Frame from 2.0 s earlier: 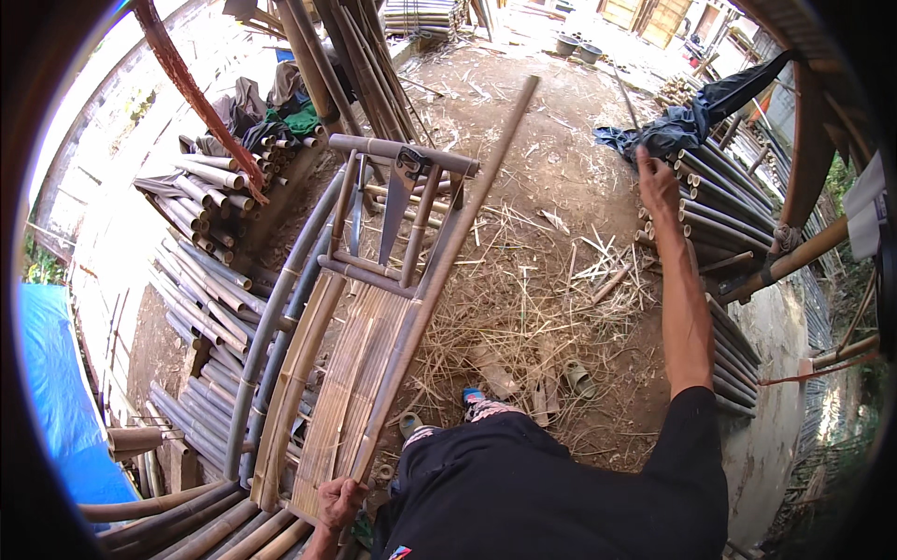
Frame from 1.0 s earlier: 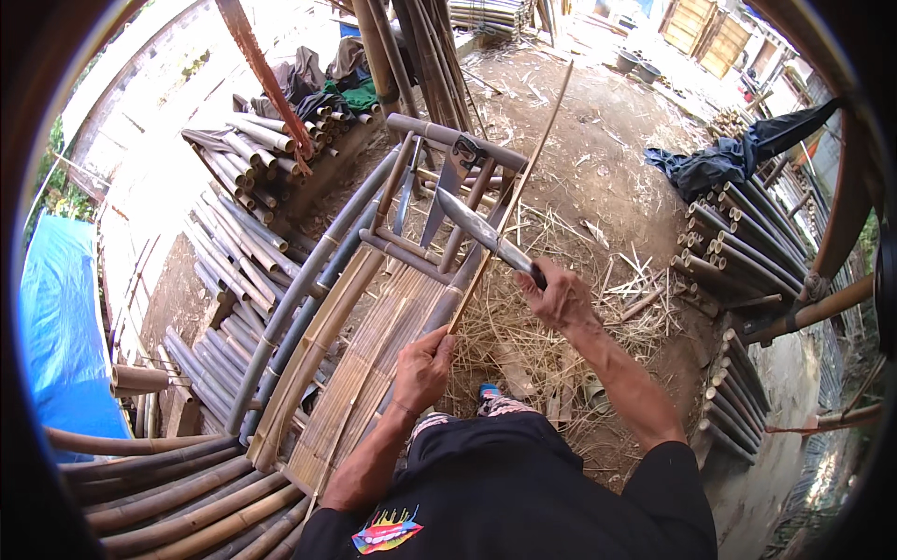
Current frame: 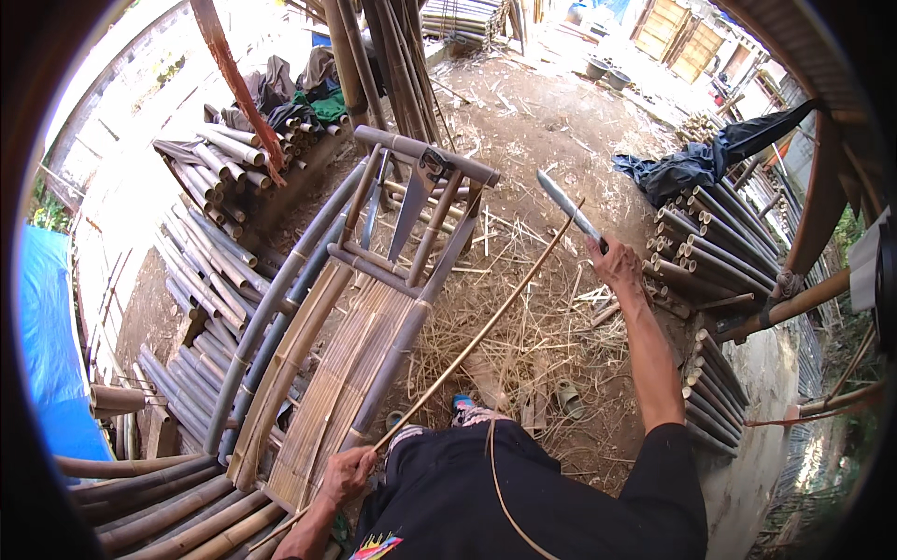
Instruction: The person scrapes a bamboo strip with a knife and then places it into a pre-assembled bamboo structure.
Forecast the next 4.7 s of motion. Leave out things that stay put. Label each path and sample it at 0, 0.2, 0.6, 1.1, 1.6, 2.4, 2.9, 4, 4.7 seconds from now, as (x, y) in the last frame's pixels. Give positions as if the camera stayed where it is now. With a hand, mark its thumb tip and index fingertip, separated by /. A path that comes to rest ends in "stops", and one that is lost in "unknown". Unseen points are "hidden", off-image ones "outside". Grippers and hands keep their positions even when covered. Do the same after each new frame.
long thin bamboo strip: (455, 364) (437, 380) (455, 353) (455, 296) (463, 345) (451, 361) (473, 294) (490, 346) (256, 348)
large knife with wooden handle: (586, 227) (628, 236) (551, 249) (454, 326) (512, 267) (568, 255) (460, 321) (601, 212) (488, 307)
left hand: (372, 457)/(373, 455) (352, 464)/(352, 464) (408, 395)/(430, 397) (428, 358)/(432, 351) (429, 402)/(430, 387) (349, 460)/(351, 454) (443, 342)/(451, 341) (384, 472)/(392, 465) (314, 319)/(315, 316)
right hand: (587, 237)/(600, 248) (621, 237)/(630, 254) (539, 255)/(537, 267) (470, 328)/(496, 320) (512, 289)/(532, 292) (592, 268)/(599, 267) (478, 326)/(500, 318) (605, 231)/(612, 242) (473, 297)/(477, 308)

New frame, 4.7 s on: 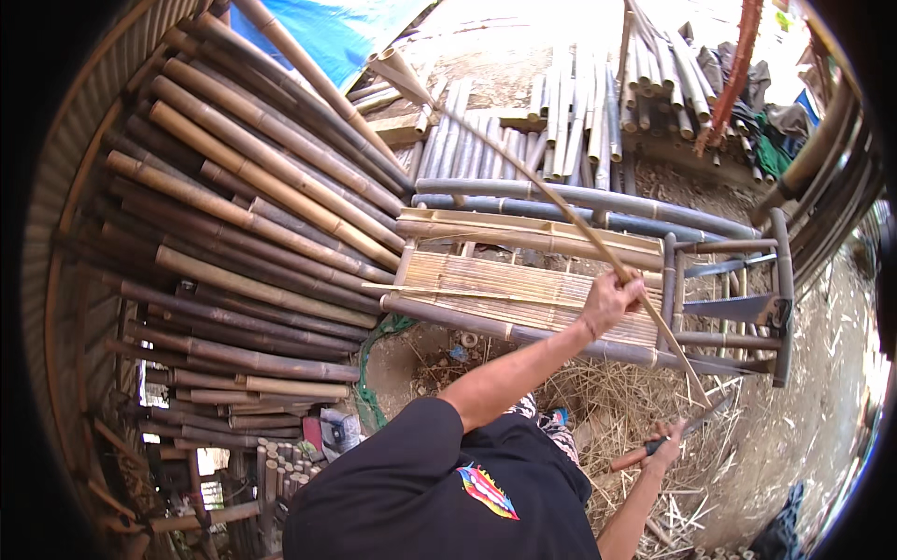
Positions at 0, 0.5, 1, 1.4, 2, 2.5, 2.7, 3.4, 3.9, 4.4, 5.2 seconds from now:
long thin bamboo strip: (582, 227) (552, 237) (560, 193) (651, 251) (640, 402) (627, 395) (626, 395) (607, 350) (587, 309) (530, 252) (532, 245)
large knife with wooden handle: (676, 435) (719, 342) (647, 370) (562, 473) (573, 454) (582, 455) (575, 447) (598, 473) (709, 385) (643, 245) (631, 226)
left hand: (639, 284)/(640, 282) (607, 253)/(590, 256) (571, 200)/(572, 202) (656, 214)/(650, 241) (655, 382)/(645, 393) (643, 371)/(634, 382) (641, 371)/(633, 381) (667, 412)/(674, 410) (607, 321)/(592, 319) (529, 247)/(514, 256) (528, 241)/(515, 250)
right hand: (684, 419)/(673, 423) (721, 327)/(716, 319) (647, 371)/(635, 369) (552, 470)/(553, 475) (558, 449)/(553, 453) (573, 444)/(572, 451) (567, 442)/(562, 445) (588, 462)/(589, 464) (713, 380)/(707, 373) (638, 248)/(632, 250) (628, 226)/(622, 230)

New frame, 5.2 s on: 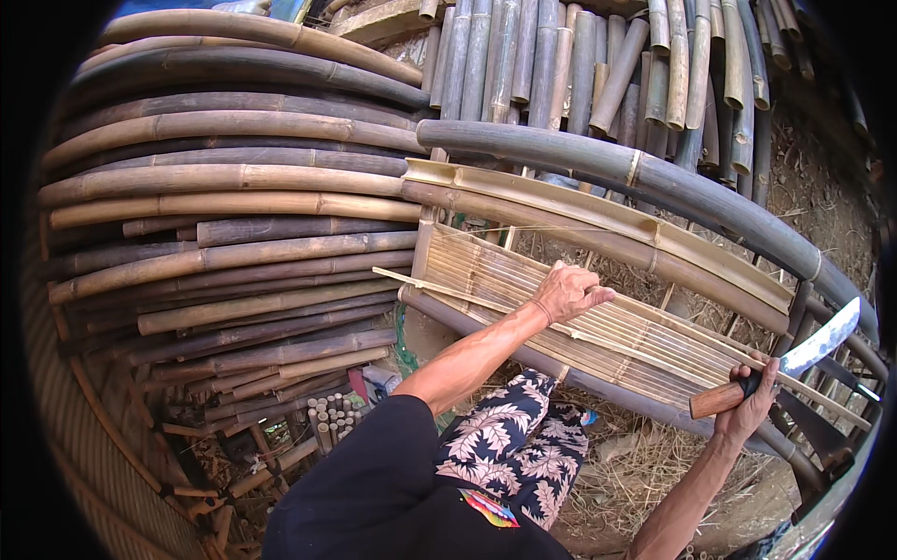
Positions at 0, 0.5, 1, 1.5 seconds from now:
long thin bamboo strip: (617, 300) (639, 299) (666, 314) (664, 315)
large knife with wooden handle: (779, 367) (759, 420) (731, 358) (736, 366)
left hand: (611, 298)/(586, 294) (600, 282)/(581, 280) (581, 285)/(564, 279) (584, 290)/(566, 283)
right hand: (776, 366)/(765, 357) (745, 413)/(763, 421) (704, 371)/(729, 364) (704, 374)/(731, 374)

